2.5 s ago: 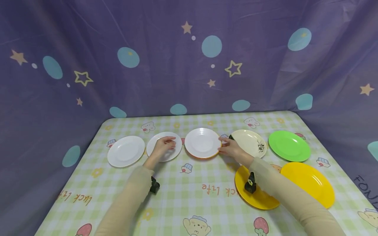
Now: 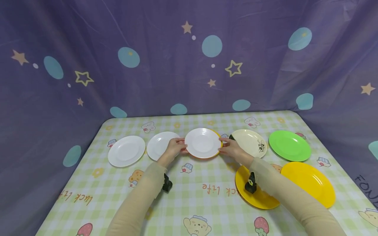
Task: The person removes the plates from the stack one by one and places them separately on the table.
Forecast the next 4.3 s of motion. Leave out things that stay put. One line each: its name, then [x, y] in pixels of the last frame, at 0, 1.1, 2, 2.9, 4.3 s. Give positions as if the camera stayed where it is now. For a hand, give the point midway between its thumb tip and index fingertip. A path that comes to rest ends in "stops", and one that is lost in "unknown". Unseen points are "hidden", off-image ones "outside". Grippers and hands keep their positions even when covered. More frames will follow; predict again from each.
white plate: [203, 143] [194, 145] [184, 149] [170, 155] [147, 167]
left hand: [183, 142] [173, 145] [161, 148] [147, 152] [125, 162]

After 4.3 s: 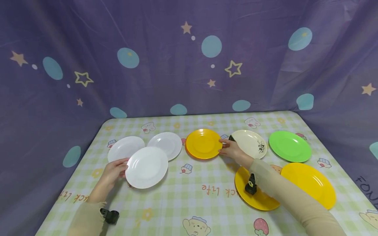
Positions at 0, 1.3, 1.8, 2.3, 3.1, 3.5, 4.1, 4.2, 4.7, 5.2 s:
white plate: [146, 167] [122, 187] [113, 193] stops
left hand: [124, 162] [105, 172] [99, 176] [100, 176] [102, 175] [102, 166] [124, 153] [129, 151] [152, 145] [168, 143]

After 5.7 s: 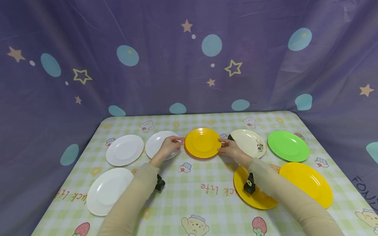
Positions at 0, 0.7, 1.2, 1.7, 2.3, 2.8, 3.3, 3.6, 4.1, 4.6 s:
yellow plate: [203, 142] [203, 142] [203, 142] [203, 143] [204, 143] [203, 143] [200, 144] [198, 146] [196, 150] [192, 155]
left hand: [178, 141] [182, 142] [183, 141] [183, 142] [183, 142] [183, 142] [180, 143] [177, 144] [174, 147] [171, 149]

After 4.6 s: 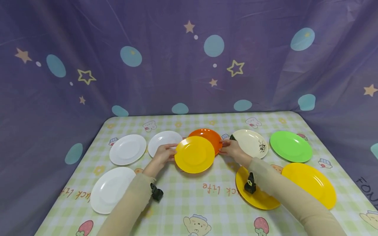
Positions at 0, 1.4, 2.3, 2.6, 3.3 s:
yellow plate: [194, 155] [178, 173] [167, 181] [164, 183] [162, 184]
left hand: [173, 149] [160, 158] [154, 163] [152, 164] [151, 165]

